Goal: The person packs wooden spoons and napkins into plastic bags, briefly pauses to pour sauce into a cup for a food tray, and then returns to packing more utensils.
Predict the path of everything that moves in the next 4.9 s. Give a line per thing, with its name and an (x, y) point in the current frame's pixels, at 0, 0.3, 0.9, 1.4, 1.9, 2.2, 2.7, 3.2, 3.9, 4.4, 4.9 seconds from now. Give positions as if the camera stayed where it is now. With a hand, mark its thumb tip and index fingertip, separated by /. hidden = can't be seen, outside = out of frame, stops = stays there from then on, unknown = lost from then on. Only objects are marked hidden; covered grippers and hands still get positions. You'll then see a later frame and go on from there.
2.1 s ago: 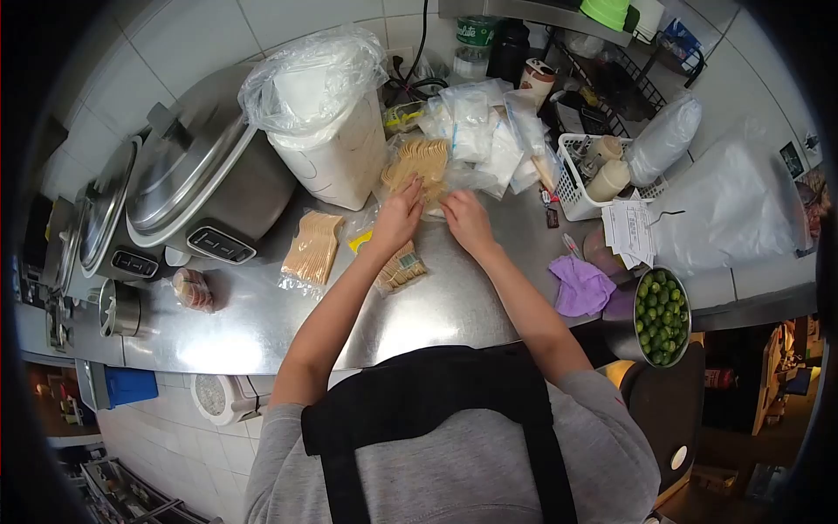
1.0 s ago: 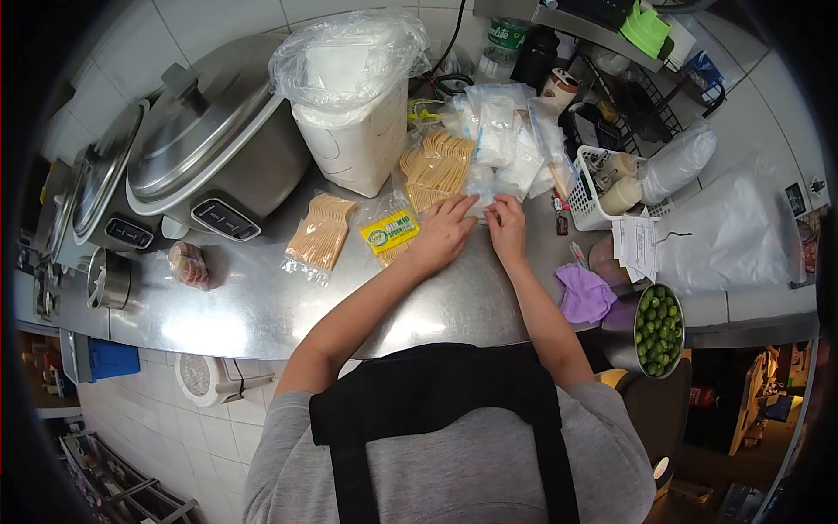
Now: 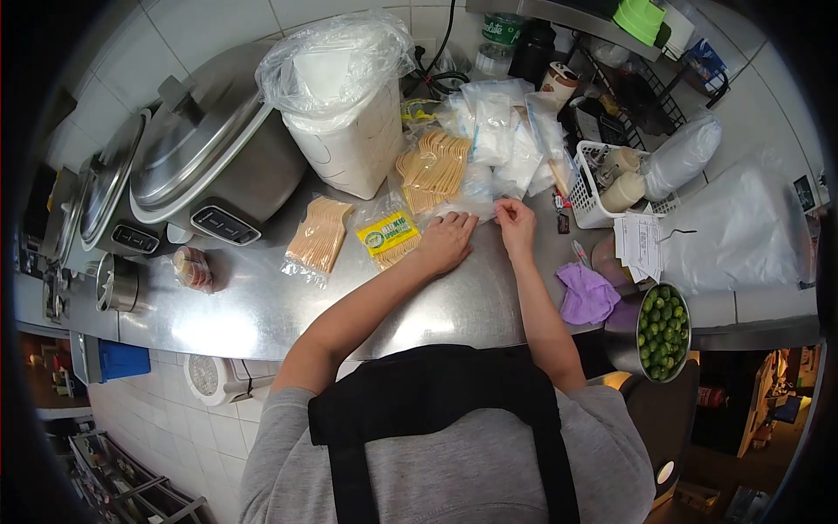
clear plastic bag: (471, 210) (496, 198) (440, 281) (368, 258) (322, 287) (345, 328) (328, 344) (303, 331) (312, 322) (354, 315) (399, 306)
left hand: (469, 246)/(471, 219) (469, 242)/(469, 215) (437, 282)/(440, 257) (355, 270)/(358, 260) (311, 299)/(316, 284) (331, 336)/(329, 305) (304, 361)/(300, 330) (310, 299)/(287, 272) (314, 282)/(288, 251) (349, 265)/(329, 234) (396, 268)/(385, 234)
right hand: (498, 207)/(498, 205) (537, 192)/(537, 186) (491, 247)/(490, 249) (578, 278)/(585, 272) (566, 262)/(576, 252) (369, 258)/(361, 234) (339, 307)/(344, 304) (312, 309)/(319, 305) (317, 291)/(320, 292) (354, 269)/(372, 268) (413, 265)/(420, 270)

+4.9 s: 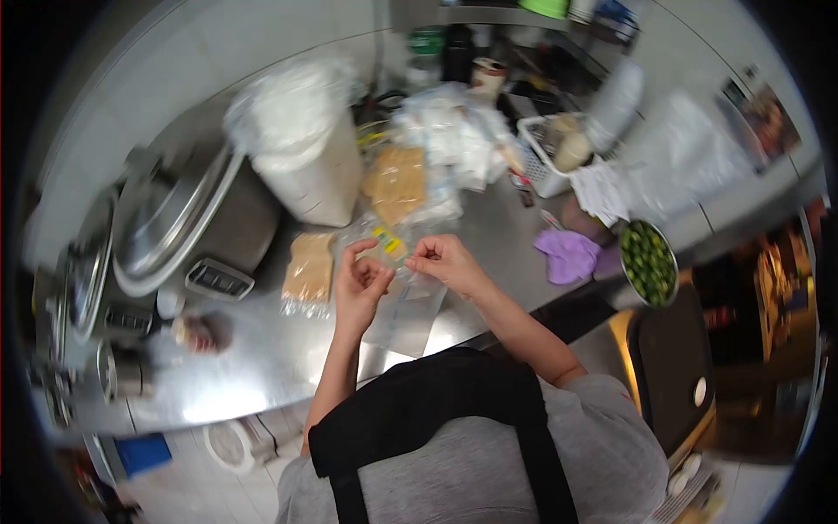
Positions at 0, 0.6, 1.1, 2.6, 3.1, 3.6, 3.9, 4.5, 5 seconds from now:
clear plastic bag: (406, 304) (449, 296) (457, 301) (466, 283) (430, 279) (320, 284) (310, 294) (405, 250) (469, 241)
left hand: (393, 270)/(376, 243) (456, 264)/(451, 232) (468, 274)/(465, 239) (455, 254)/(468, 251) (394, 253)/(402, 238) (283, 301)/(285, 277) (287, 301)/(284, 290) (356, 257)/(388, 220) (449, 238)/(487, 218)
right hand: (408, 264)/(415, 266) (547, 250)/(556, 247) (479, 282)/(484, 283) (485, 272)/(502, 265) (435, 241)/(455, 238) (348, 258)/(344, 251) (327, 276)/(323, 266) (444, 235)/(438, 213) (510, 247)/(516, 216)

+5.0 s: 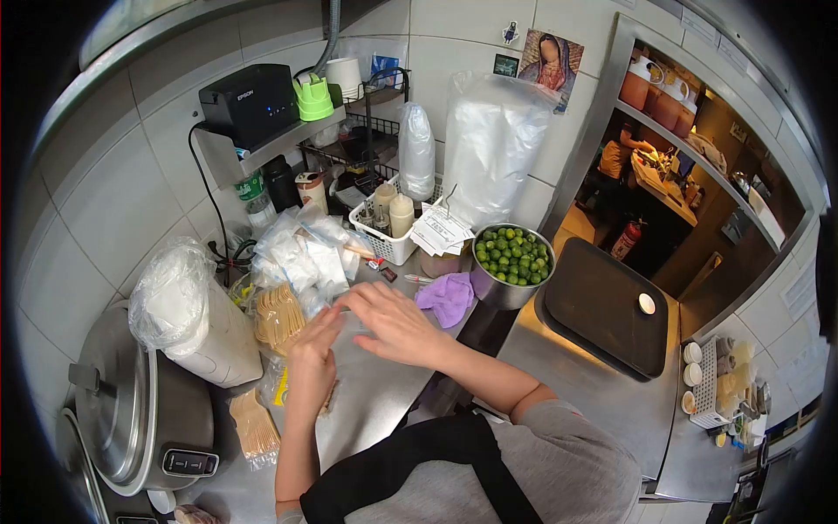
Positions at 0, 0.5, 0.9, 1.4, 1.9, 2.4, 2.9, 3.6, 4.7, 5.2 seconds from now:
clear plastic bag: (334, 343) (291, 371) (174, 521) (266, 477) (263, 479) (263, 480) (260, 482) (266, 420) (371, 333) (299, 379)
white folded napkin: hidden hidden hidden hidden hidden hidden (143, 302) (314, 436) (396, 363) (309, 372)
left hand: (322, 349)/(338, 319) (255, 399)/(264, 366) outside (305, 509)/(289, 492) (301, 510)/(285, 493) (303, 512)/(285, 494) (299, 513)/(275, 495) (288, 456)/(266, 420) (367, 374)/(381, 327) (339, 418)/(328, 376)
right hand: (366, 330)/(352, 306) (328, 351)/(310, 336) (266, 373)/(261, 364) (165, 294)/(163, 292) (171, 300)/(158, 294) (173, 304)/(157, 299) (151, 291)/(147, 281) (304, 432)/(285, 423) (393, 355)/(379, 331) (325, 377)/(307, 353)

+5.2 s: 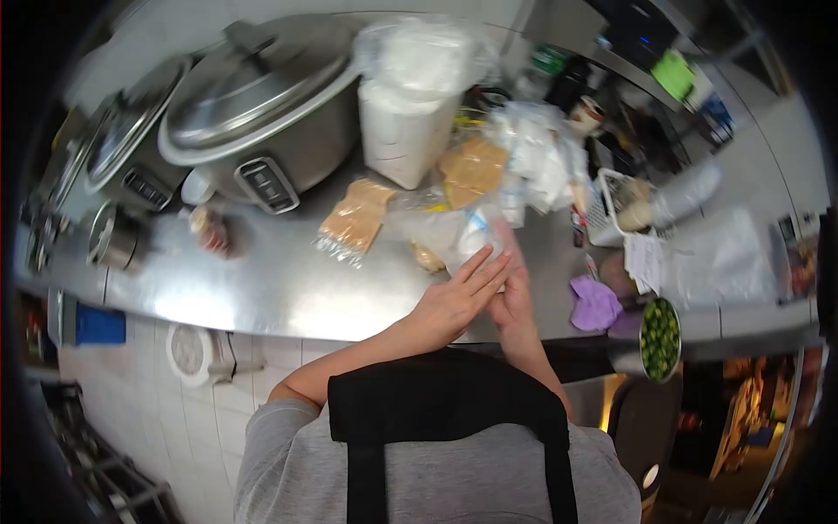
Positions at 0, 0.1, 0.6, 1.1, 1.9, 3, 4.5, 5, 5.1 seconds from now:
clear plastic bag: (471, 236) (459, 234) (304, 263) (293, 273) (344, 274) (332, 276) (343, 264) stops
white folded napkin: (482, 238) (478, 234) (318, 248) (331, 292) (329, 274) (315, 273) stops
left hand: (463, 299)/(507, 264) (438, 289)/(471, 247) (361, 292)/(331, 254) (304, 311)/(301, 280) (396, 321)/(407, 288) (410, 326)/(406, 292) (394, 258)/(398, 233) (433, 333)/(447, 327) (436, 340)/(451, 336)
right hand: (492, 259)/(495, 224) (482, 256)/(498, 211) (355, 253)/(339, 232) (350, 292)/(327, 259) (354, 268)/(339, 243) (341, 270)/(334, 246) (488, 308)/(488, 300) (487, 328)/(490, 327) (492, 341)/(494, 341)

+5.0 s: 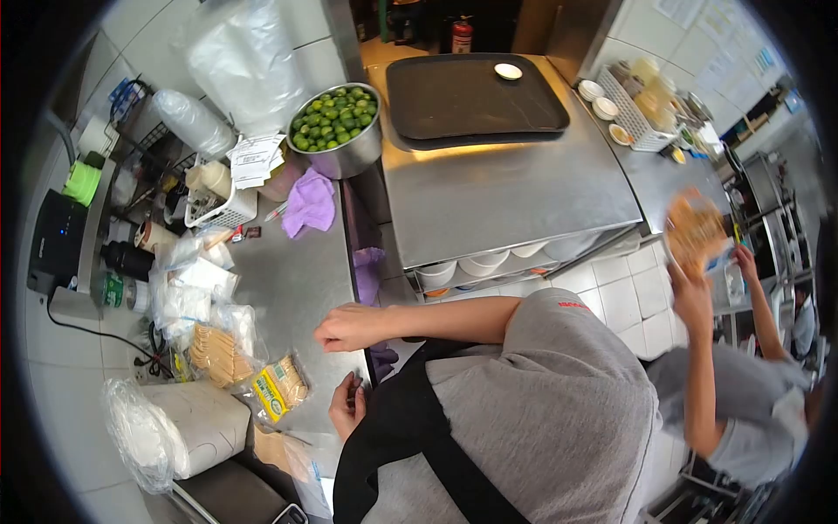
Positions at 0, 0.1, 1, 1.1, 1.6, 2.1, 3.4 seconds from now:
left hand: (357, 388)/(349, 374) (362, 385)/(356, 370) (397, 351)/(390, 334) (416, 336)/(410, 318) (463, 291)/(464, 268) (438, 226)/(441, 214) (517, 78)/(514, 73)
right hand: (331, 351)/(332, 344) (343, 342)/(345, 336) (424, 303)/(424, 296) (446, 288)/(443, 279) (499, 235)/(495, 226) (524, 158)/(523, 150) (699, 148)/(698, 145)

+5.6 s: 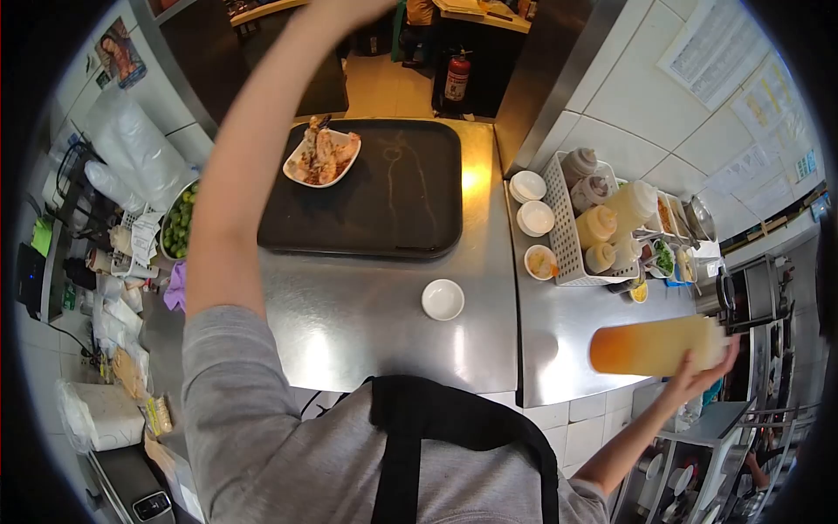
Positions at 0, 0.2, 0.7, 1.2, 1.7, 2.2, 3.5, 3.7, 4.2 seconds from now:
large squeeze bottle of orange sauce: (655, 347) (603, 364) (594, 354) (595, 348) (504, 336) (504, 334) (510, 341) (504, 348) (714, 258)
white dish of fried meat: (322, 155) (322, 155) (324, 155) (315, 190) stops
left hand: outside (311, 145)/(309, 148) (289, 163)/(298, 163) (282, 209)/(289, 214) (274, 276)/(267, 256) (322, 359)/(319, 337) (328, 344)/(324, 322) (376, 334)/(372, 302) (451, 320)/(468, 266)
right hand: (692, 347)/(736, 340) (631, 361)/(676, 359) (606, 349)/(660, 350) (584, 340)/(639, 355) (505, 355)/(520, 298) (502, 352)/(491, 293) (505, 356)/(496, 301) (496, 363)/(507, 303) (701, 266)/(743, 252)

